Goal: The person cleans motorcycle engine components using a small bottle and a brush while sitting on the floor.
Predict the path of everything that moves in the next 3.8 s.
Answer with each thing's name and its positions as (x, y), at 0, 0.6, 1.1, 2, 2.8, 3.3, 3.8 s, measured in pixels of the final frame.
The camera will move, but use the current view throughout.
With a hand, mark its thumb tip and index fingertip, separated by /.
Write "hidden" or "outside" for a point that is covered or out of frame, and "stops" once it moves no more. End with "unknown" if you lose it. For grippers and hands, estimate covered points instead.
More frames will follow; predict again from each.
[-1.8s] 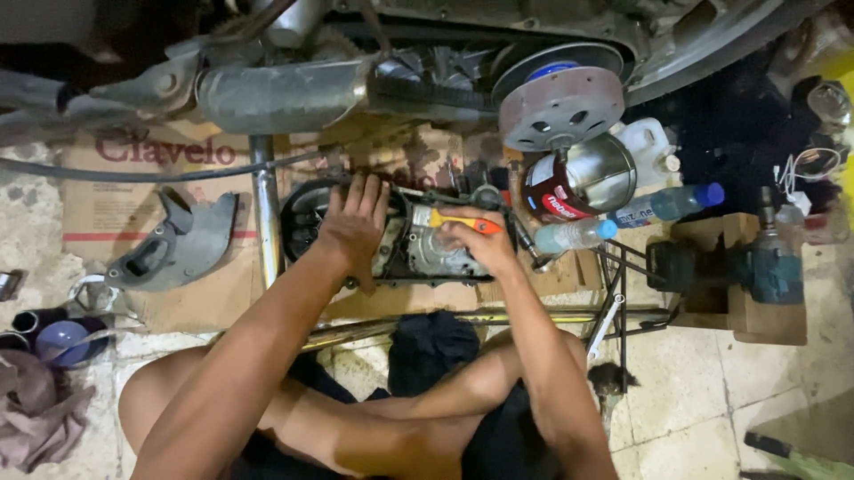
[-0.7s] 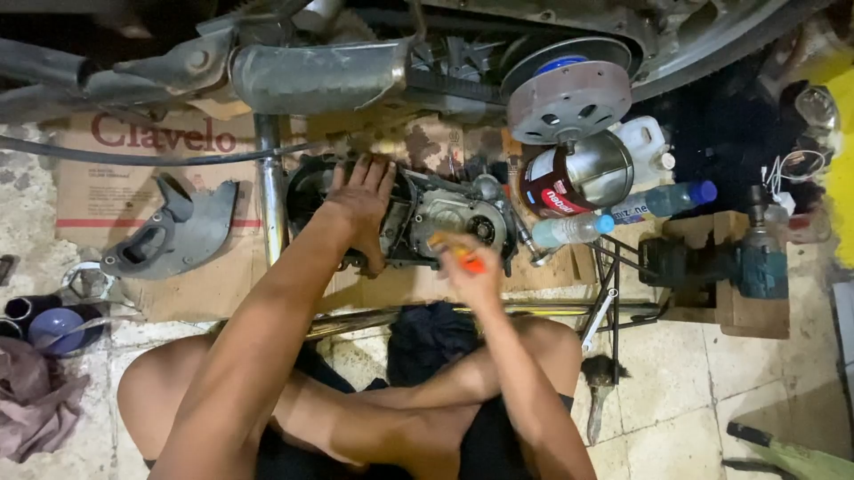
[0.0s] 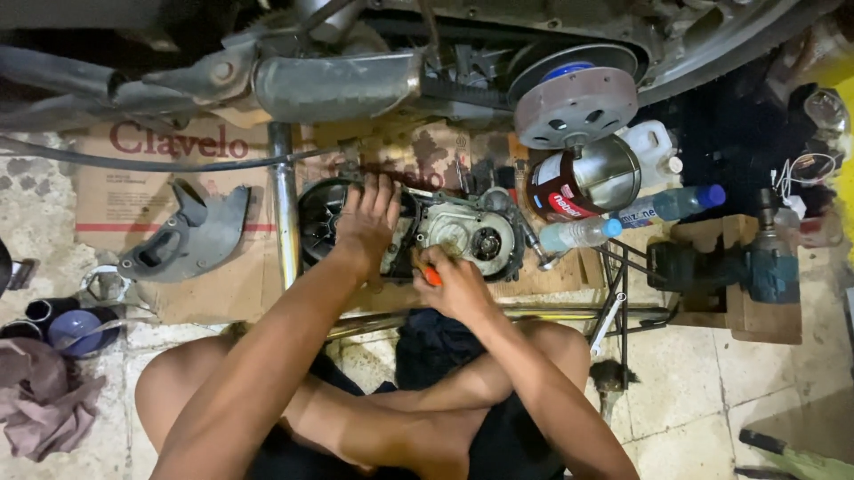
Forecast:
paintbrush with yellow and orange handle: (424, 268) (427, 267) (425, 271) (507, 251) (498, 252) (497, 259) (460, 268)
left hand: (375, 263)/(398, 187) (392, 235)/(399, 189) (386, 238)/(396, 190) (382, 258)/(401, 191) (397, 245)/(416, 192) (383, 294)/(415, 190) (384, 291)/(430, 202)
right hand: (415, 287)/(423, 268) (414, 274)/(426, 265) (415, 283)/(419, 276) (498, 259)/(499, 260) (486, 263)/(498, 264) (487, 264)/(485, 271) (453, 274)/(455, 281)

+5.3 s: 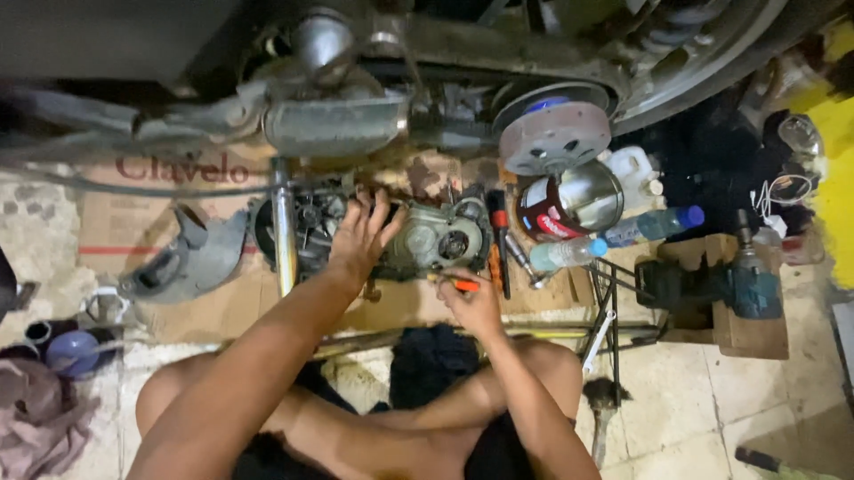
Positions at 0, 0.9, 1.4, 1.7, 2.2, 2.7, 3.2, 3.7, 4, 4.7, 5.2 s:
paintbrush with yellow and orange handle: (451, 280) (470, 273) (464, 270) (482, 281) (477, 260) (475, 271) (470, 283) (458, 294) (469, 276) (498, 279) (465, 279)
left hand: (372, 278)/(406, 211) (370, 258)/(413, 212) (370, 261)/(410, 211) (367, 250)/(401, 213) (362, 245)/(403, 209) (365, 249)/(405, 207) (371, 243)/(402, 210) (372, 240)/(405, 210) (369, 246)/(407, 209) (362, 243)/(404, 208) (372, 253)/(401, 209)
right hand: (446, 285)/(444, 274) (460, 279)/(462, 270) (456, 271)/(462, 265) (468, 288)/(469, 276) (472, 280)/(470, 265) (468, 294)/(475, 290) (466, 297)/(469, 287) (447, 301)/(458, 297) (462, 287)/(471, 274) (479, 279)/(478, 266) (457, 282)/(454, 274)

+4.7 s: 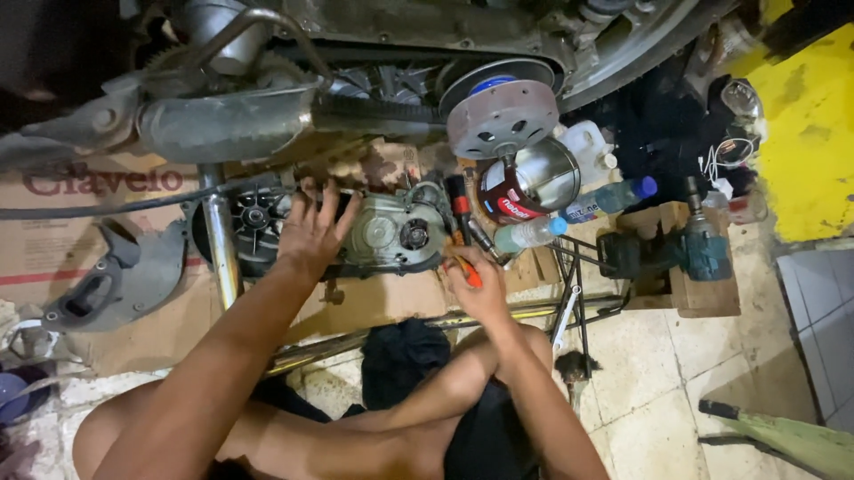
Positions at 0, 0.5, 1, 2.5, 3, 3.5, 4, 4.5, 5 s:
paintbrush with yellow and orange handle: (462, 264) (428, 267) (443, 254) (448, 234) (437, 227) (441, 268) (447, 251) (440, 244) (440, 246)
right hand: (443, 266)/(441, 253) (421, 271)/(416, 263) (445, 260)/(442, 249) (433, 246)/(431, 235) (426, 234)/(428, 226) (428, 262)/(431, 264) (448, 276)/(449, 251) (440, 255)/(442, 259) (437, 257)/(444, 249)

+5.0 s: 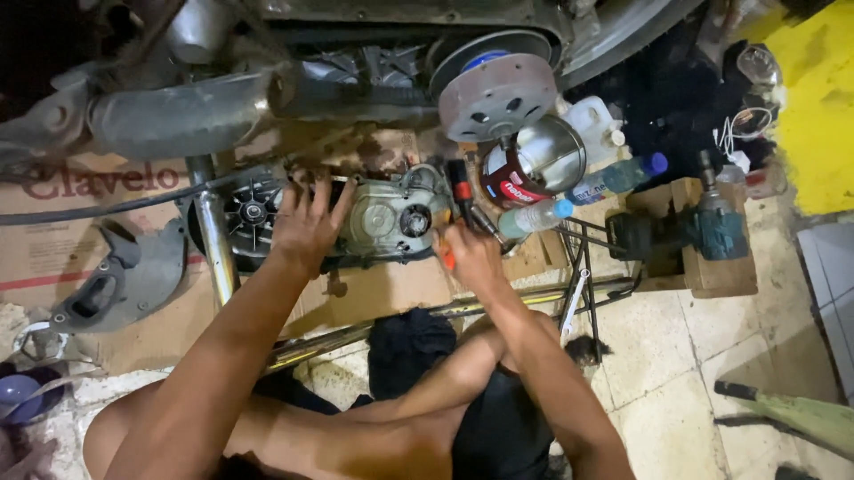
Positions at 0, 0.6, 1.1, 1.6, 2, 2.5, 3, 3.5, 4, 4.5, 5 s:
paintbrush with yellow and orange handle: (444, 237) (447, 233) (454, 220) (399, 259) stops
metal engine transmission cover: (312, 217) (318, 213) (321, 210) (334, 212) (328, 211) (321, 214) (320, 213) (318, 216) (322, 218) (321, 220) (322, 230)
small dark wire brush: hidden hidden hidden (455, 247) (457, 250) (484, 256) (468, 206) (463, 214) (452, 238) (441, 262) (439, 259)
left hand: (328, 226)/(365, 179) (330, 222)/(362, 178) (319, 249)/(359, 176) (321, 254)/(360, 177) (313, 268)/(351, 177) (312, 268)/(352, 180) (319, 238)/(355, 181) (341, 230)/(355, 180) (334, 224)/(356, 181) (340, 231)/(364, 188) (330, 232)/(363, 192)
right hand: (441, 248)/(447, 240) (436, 240)/(446, 239) (441, 234)/(450, 232) (406, 277)/(415, 251) (452, 257)/(455, 252) (485, 274)/(493, 273) (483, 231)/(484, 219) (487, 248)/(491, 232) (493, 271)/(502, 280) (465, 287)/(472, 295) (473, 269)/(478, 267)

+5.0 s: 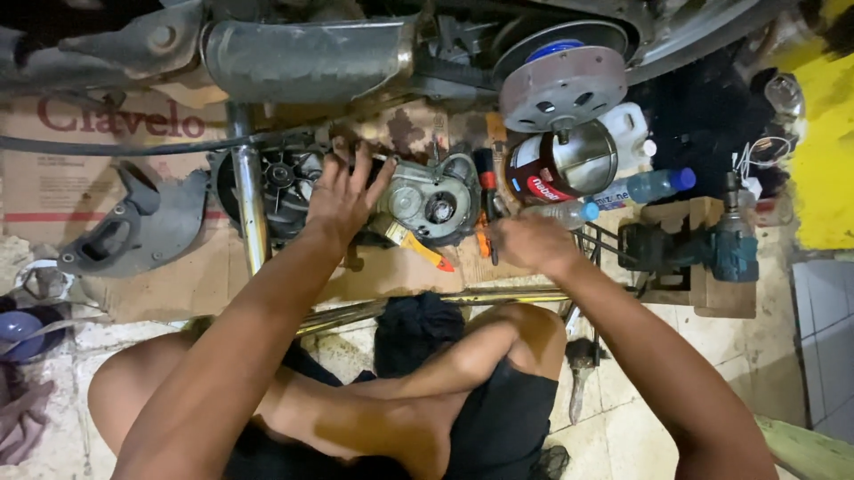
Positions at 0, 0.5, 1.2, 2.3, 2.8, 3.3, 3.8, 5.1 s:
metal engine transmission cover: (344, 197) (347, 187) (347, 175) (350, 184) (345, 181) (343, 183) (352, 180) (342, 194)
small dark wire brush: (460, 241) (459, 237) (439, 238) (431, 188) (411, 166) (389, 144) (423, 173) hidden
left hand: (352, 201)/(392, 163) (345, 197)/(393, 156) (340, 211)/(390, 139) (358, 255)/(348, 212) (329, 197)/(352, 135) (328, 177)/(349, 138) (350, 164)/(353, 135) (344, 196)/(361, 141)
right hand: (494, 255)/(497, 253) (489, 244)/(476, 242) (448, 257)/(444, 228) (433, 225)/(426, 208) (433, 176)/(438, 186) (425, 163)/(433, 172) (437, 211)/(442, 210) (386, 284)/(381, 277)

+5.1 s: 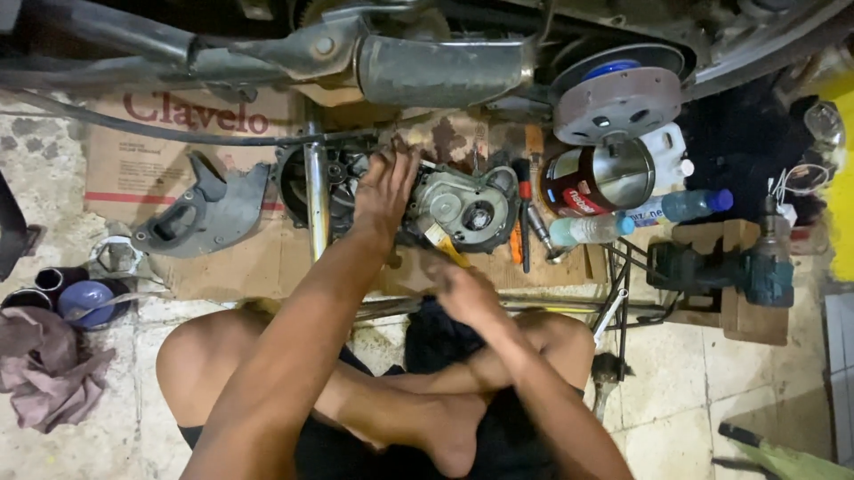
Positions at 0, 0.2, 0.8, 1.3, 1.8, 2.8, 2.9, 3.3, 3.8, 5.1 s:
small dark wire brush: hidden hidden (455, 251) (460, 247) (455, 248) (455, 246) (467, 248) (467, 249) (429, 253) (423, 251)
left hand: (399, 201)/(421, 152) (396, 207)/(419, 153) (403, 201)/(419, 156) (398, 201)/(418, 155) (407, 200)/(424, 154) (398, 208)/(423, 153) (401, 207)/(421, 154) (400, 205)/(422, 153) (395, 177)/(410, 159) (401, 188)/(397, 188)
right hand: (432, 287)/(425, 281) (450, 292)/(448, 288) (476, 269)/(465, 262) (482, 267)/(469, 260) (485, 263)/(475, 258) (472, 265)/(461, 255) (489, 264)/(478, 253) (482, 270)/(482, 274) (425, 279)/(422, 255) (417, 280)/(415, 264)

